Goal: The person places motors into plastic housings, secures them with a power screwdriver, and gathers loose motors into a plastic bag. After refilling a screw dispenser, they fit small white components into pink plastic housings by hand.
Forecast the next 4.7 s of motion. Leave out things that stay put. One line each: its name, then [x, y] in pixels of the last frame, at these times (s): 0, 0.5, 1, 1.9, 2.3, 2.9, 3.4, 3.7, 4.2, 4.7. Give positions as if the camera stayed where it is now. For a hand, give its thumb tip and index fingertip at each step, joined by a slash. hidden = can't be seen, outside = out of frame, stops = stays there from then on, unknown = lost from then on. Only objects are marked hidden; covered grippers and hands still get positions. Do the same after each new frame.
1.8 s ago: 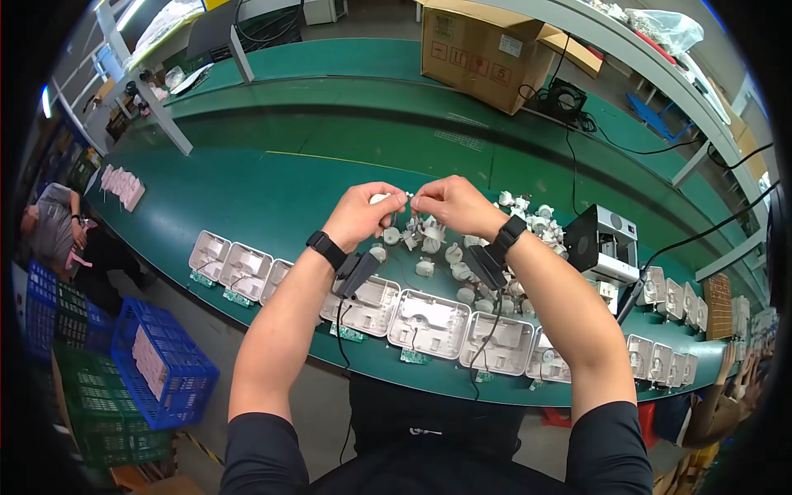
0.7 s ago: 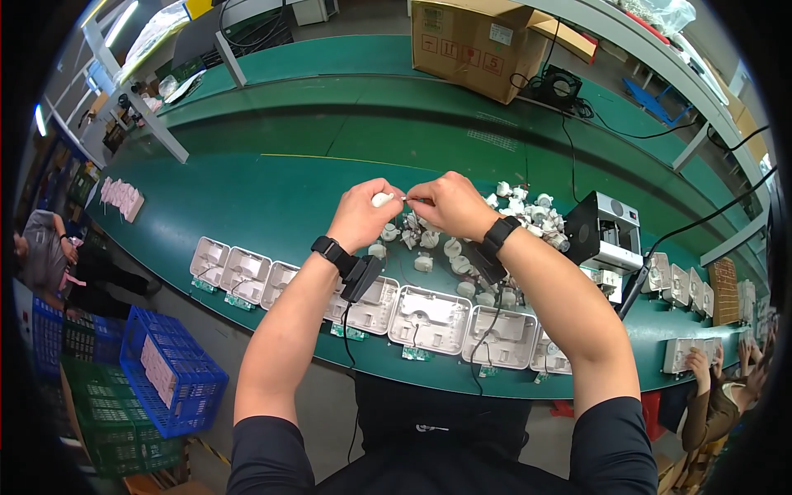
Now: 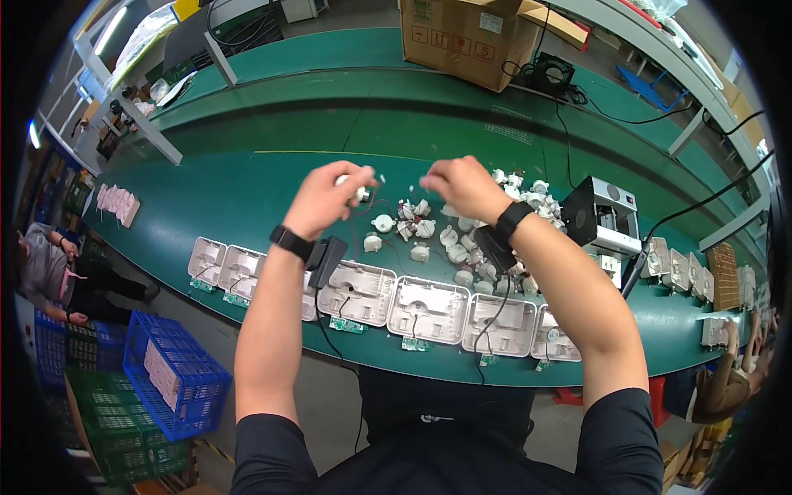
small white motor with wires: hidden [487, 329] [485, 405] [499, 325] [484, 316] [470, 326] [483, 329] stops
small white motor with wires: hidden hidden [465, 411] hidden hidden [401, 361] [421, 373] [421, 368] [426, 315] [411, 325]
small white motor with wires: [350, 186] [452, 378] [459, 426] hidden hidden [388, 397] [408, 408] [419, 408] [383, 388] [371, 384]
left hand: [369, 179]/[368, 185] [466, 330]/[494, 329] [482, 387]/[500, 402] [480, 374]/[486, 343] [474, 378]/[474, 352] [393, 367]/[405, 347] [401, 373]/[428, 364] [401, 367]/[429, 361] [372, 358]/[388, 350] [363, 389]/[374, 367]
right hand: [426, 179]/[430, 180] [497, 301]/[483, 314] [496, 423]/[493, 400] [498, 335]/[504, 319] [484, 336]/[493, 332] [478, 355]/[486, 344] [430, 401]/[423, 369] [423, 388]/[418, 365] [421, 323]/[419, 309] [402, 340]/[400, 322]

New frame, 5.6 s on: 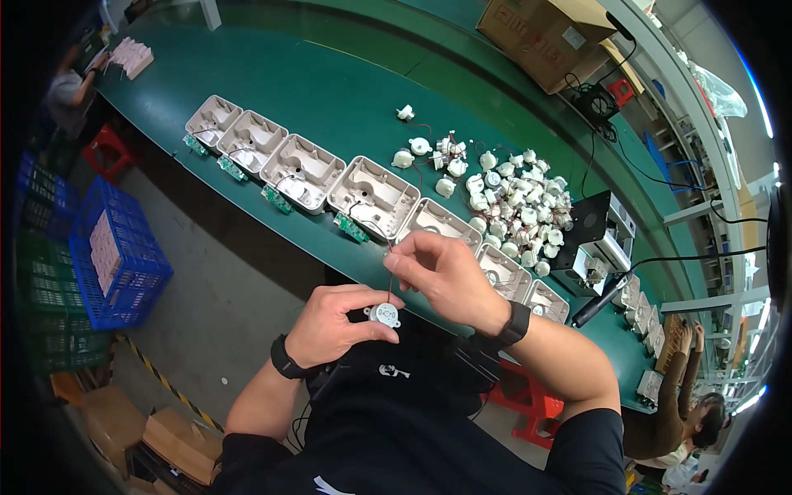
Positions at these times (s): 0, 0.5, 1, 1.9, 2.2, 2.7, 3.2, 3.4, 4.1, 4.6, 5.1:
small white motor with wires: [385, 316] [357, 212] [365, 198] stops
small white motor with wires: [405, 113] [405, 113] [405, 113] [405, 113] [405, 113] [435, 64] [388, 106] [331, 153] [300, 225] [261, 154] [280, 166]
small white motor with wires: [402, 158] [402, 158] [398, 162] [394, 119] [355, 135] [362, 96] [346, 120] [341, 128] stops
left hand: [387, 337]/[393, 303] [365, 223]/[361, 205] [365, 208]/[367, 188] [365, 119]/[378, 127] [369, 112]/[375, 121] [383, 81]/[387, 86] [392, 136]/[398, 92] [347, 173]/[344, 137] [320, 243]/[320, 218] [260, 161]/[263, 147] [272, 172]/[279, 159]
right hand: [391, 261]/[394, 266] [406, 196]/[409, 177] [408, 166]/[403, 155] [400, 130]/[403, 99] [419, 116]/[419, 100] [429, 68]/[436, 60] [387, 113]/[386, 96] [359, 147]/[362, 129] [314, 191]/[320, 196] [312, 137]/[321, 134] [285, 215]/[283, 189]

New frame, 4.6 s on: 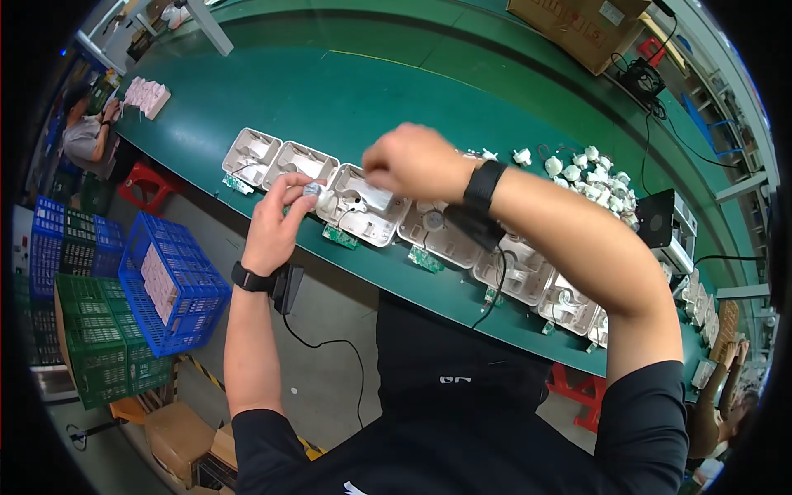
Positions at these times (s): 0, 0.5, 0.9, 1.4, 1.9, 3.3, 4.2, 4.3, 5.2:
small white motor with wires: [314, 193] [337, 202] [353, 202] [351, 198] hidden hidden hidden [354, 200] [354, 200]
small white motor with wires: [395, 148] [395, 148] [395, 148] [389, 146] [395, 122] [423, 146] [287, 202] [281, 177] [294, 171]
left hand: [314, 200]/[314, 184] [329, 208]/[334, 193] [343, 208]/[351, 189] [343, 209]/[353, 182] [404, 120]/[412, 130] [438, 136]/[446, 118] [288, 211]/[286, 191] [281, 192]/[284, 172] [293, 183]/[296, 164]
right hand: [368, 169]/[376, 161] [350, 250]/[344, 223] [352, 250]/[341, 223] [392, 144]/[386, 129] [402, 143]/[391, 108] [503, 142]/[504, 124] [335, 239]/[303, 211] [361, 200]/[338, 163] [466, 130]/[474, 118]

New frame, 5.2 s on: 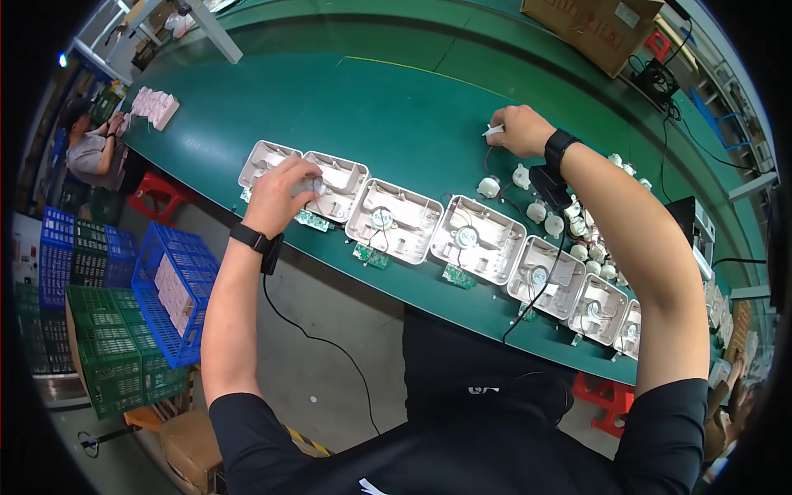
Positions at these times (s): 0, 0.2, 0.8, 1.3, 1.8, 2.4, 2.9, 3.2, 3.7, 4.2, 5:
black power screwdriver: hidden hidden hidden hidden hidden hidden [688, 315] [688, 315] [682, 297] [700, 351] [744, 304]
plastic housing with circuit board: [266, 165] [266, 165] [266, 165] [266, 165] [266, 165] [266, 165] [286, 160] [254, 154] [261, 152] [248, 151] [241, 157]
small white motor with wires: [494, 130] [470, 109] [362, 234] [348, 276] [350, 289] [259, 172] [275, 159] hidden hidden hidden hidden
left hand: [315, 198]/[318, 178] [309, 193]/[314, 168] [364, 245]/[360, 208] [358, 296]/[338, 268] [348, 300]/[352, 269] [255, 178]/[254, 161] [273, 170]/[265, 149] [236, 162]/[236, 137] [251, 155]/[248, 129] [237, 151]/[236, 145] [227, 152]/[227, 146]
right hand: [492, 140]/[499, 127] [470, 122]/[472, 105] [386, 238]/[365, 208] [373, 282]/[375, 270] [366, 278]/[368, 270] [566, 301]/[568, 254] [706, 376]/[718, 354] [699, 340]/[702, 333] [688, 275]/[683, 279] [703, 333]/[703, 335] [746, 285]/[743, 282]

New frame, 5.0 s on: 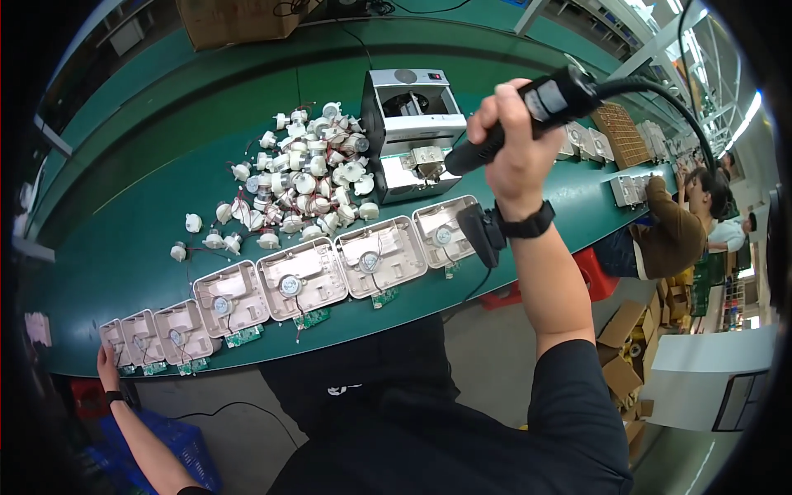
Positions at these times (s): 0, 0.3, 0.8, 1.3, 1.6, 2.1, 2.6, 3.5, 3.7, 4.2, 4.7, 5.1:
black power screwdriver: [520, 119] [514, 137] [522, 214] [495, 205] [507, 147] [494, 230] [480, 224] [507, 245] [485, 244] [467, 223] [530, 157] [544, 243]
plastic housing with circuit board: [115, 343] [119, 342] [128, 337] [129, 337] [126, 337] [128, 337] [129, 338] [128, 342] [132, 340] [135, 341] [134, 343] [131, 351]
plastic housing with circuit board: [142, 338] [142, 338] [142, 338] [142, 338] [142, 338] [142, 338] [142, 338] [156, 330] [159, 328] [162, 328] [169, 330] [169, 330]
plastic housing with circuit board: [182, 332] [182, 332] [182, 332] [182, 332] [182, 332] [182, 332] [182, 332] [221, 338] [233, 341] [226, 332] [260, 344] [260, 344]
plastic housing with circuit board: [230, 299] [230, 299] [230, 299] [230, 299] [230, 299] [230, 299] [230, 299] [269, 302] [277, 305] [273, 297] [331, 305] [331, 305]
plastic housing with circuit board: [301, 278] [301, 278] [301, 278] [301, 278] [301, 278] [301, 278] [301, 278] [338, 276] [343, 283] [341, 275] [420, 292] [420, 292]
plastic housing with circuit board: [381, 256] [381, 256] [381, 256] [381, 256] [381, 256] [381, 256] [381, 256] [407, 230] [411, 263] [412, 225] [483, 271] [483, 271]
plastic housing with circuit board: [448, 231] [448, 231] [448, 231] [448, 231] [448, 231] [448, 231] [448, 231] [458, 210] [461, 212] [472, 220] [503, 244] [528, 260]
small white motor with wires: [370, 261] [370, 261] [370, 261] [370, 261] [370, 261] [370, 261] [370, 261] [398, 236] [404, 267] [404, 230] [459, 251] [459, 251]
small white motor with wires: [290, 286] [290, 286] [290, 286] [290, 286] [290, 286] [290, 286] [290, 286] [326, 283] [332, 289] [330, 281] [408, 296] [408, 296]
small white motor with wires: [222, 306] [222, 306] [222, 306] [222, 306] [222, 306] [222, 306] [222, 306] [260, 309] [268, 312] [265, 303] [319, 313] [319, 313]
small white motor with wires: [176, 338] [176, 338] [176, 338] [176, 338] [176, 338] [176, 338] [176, 338] [214, 345] [226, 347] [219, 337] [250, 350] [250, 350]
small white motor with wires: [137, 343] [137, 343] [137, 343] [137, 343] [137, 343] [137, 343] [137, 343] [152, 335] [154, 333] [158, 333] [164, 336] [164, 336]
right hand: [506, 92]/[504, 91] [492, 110]/[492, 107] [510, 192]/[515, 182] [480, 188]/[487, 185] [484, 116]/[486, 113] [477, 209]/[485, 192] [459, 209]/[469, 198] [492, 222]/[495, 204] [465, 235]/[472, 212] [443, 218]/[451, 201] [515, 131]/[516, 121] [523, 223]/[528, 208]

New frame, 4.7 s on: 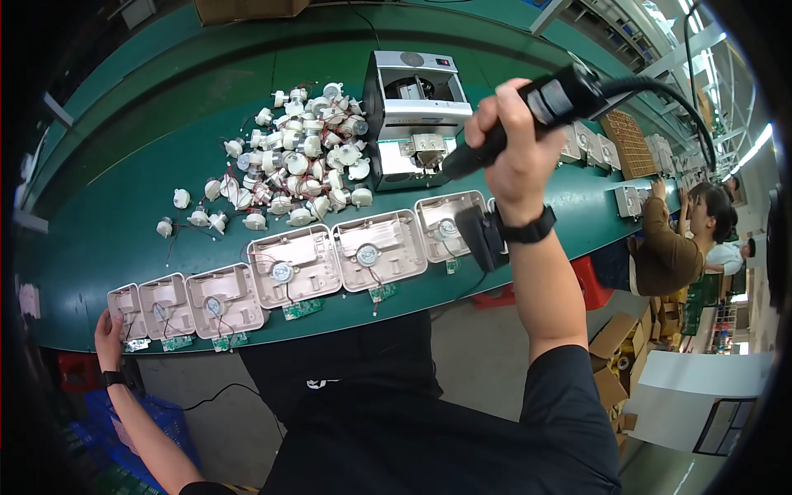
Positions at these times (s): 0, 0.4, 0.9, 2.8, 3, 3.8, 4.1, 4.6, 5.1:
black power screwdriver: [522, 121] [542, 218] [525, 204] [560, 120] [580, 146] [561, 229] [590, 154] [589, 202] [518, 98]
plastic housing with circuit board: [126, 312] [121, 317] [124, 319] [164, 316] [167, 312] [172, 312] [181, 310] [196, 307] [201, 304]
plastic housing with circuit board: [166, 307] [166, 307] [166, 312] [235, 308] [235, 308] [235, 308] [251, 303] [273, 296] [273, 296]
plastic housing with circuit board: [225, 301] [225, 301] [224, 319] [329, 316] [329, 316] [329, 316] [343, 310] [362, 299] [362, 299]
plastic housing with circuit board: [295, 265] [295, 265] [300, 283] [429, 272] [429, 272] [429, 272] [443, 268] [454, 260] [454, 260]
plastic housing with circuit board: [380, 250] [380, 250] [397, 271] [510, 263] [510, 263] [510, 263] [520, 245] [523, 263] [523, 263]
plastic housing with circuit board: [450, 226] [450, 226] [472, 253] hidden hidden hidden [603, 246] [597, 237] [590, 229]
plastic housing with circuit board: [497, 223] [522, 234] [569, 257] [622, 246] [622, 246] [622, 246] [637, 241] stops
small white motor with wires: [368, 255] [368, 255] [383, 277] hidden hidden hidden hidden hidden hidden
small white motor with wires: [281, 272] [281, 272] [287, 289] [414, 278] [414, 278] [414, 278] [430, 272] [444, 263] [444, 263]
small white motor with wires: [214, 306] [214, 306] [212, 326] [313, 324] [313, 324] [313, 324] [326, 317] [346, 304] [346, 304]
small white motor with wires: [160, 312] [160, 312] [160, 317] [222, 313] [222, 313] [222, 313] [239, 308] [260, 302] [260, 302]
small white motor with wires: [123, 318] [117, 322] [120, 324] [156, 321] [161, 318] [165, 318] [173, 316] [187, 314] [192, 310]
left hand: [116, 316]/[111, 308] [111, 319]/[107, 311] [113, 321]/[109, 314] [146, 318]/[136, 314] [150, 317]/[140, 312] [158, 314]/[149, 308] [166, 314]/[155, 308] [180, 309]/[168, 305] [185, 308]/[175, 303]
right hand: [506, 96]/[508, 88] [519, 197]/[526, 182] [509, 191]/[516, 179] [553, 94]/[555, 86] [565, 115]/[564, 105] [538, 210]/[546, 195] [567, 118]/[567, 108] [576, 161]/[574, 150] [491, 73]/[492, 74]

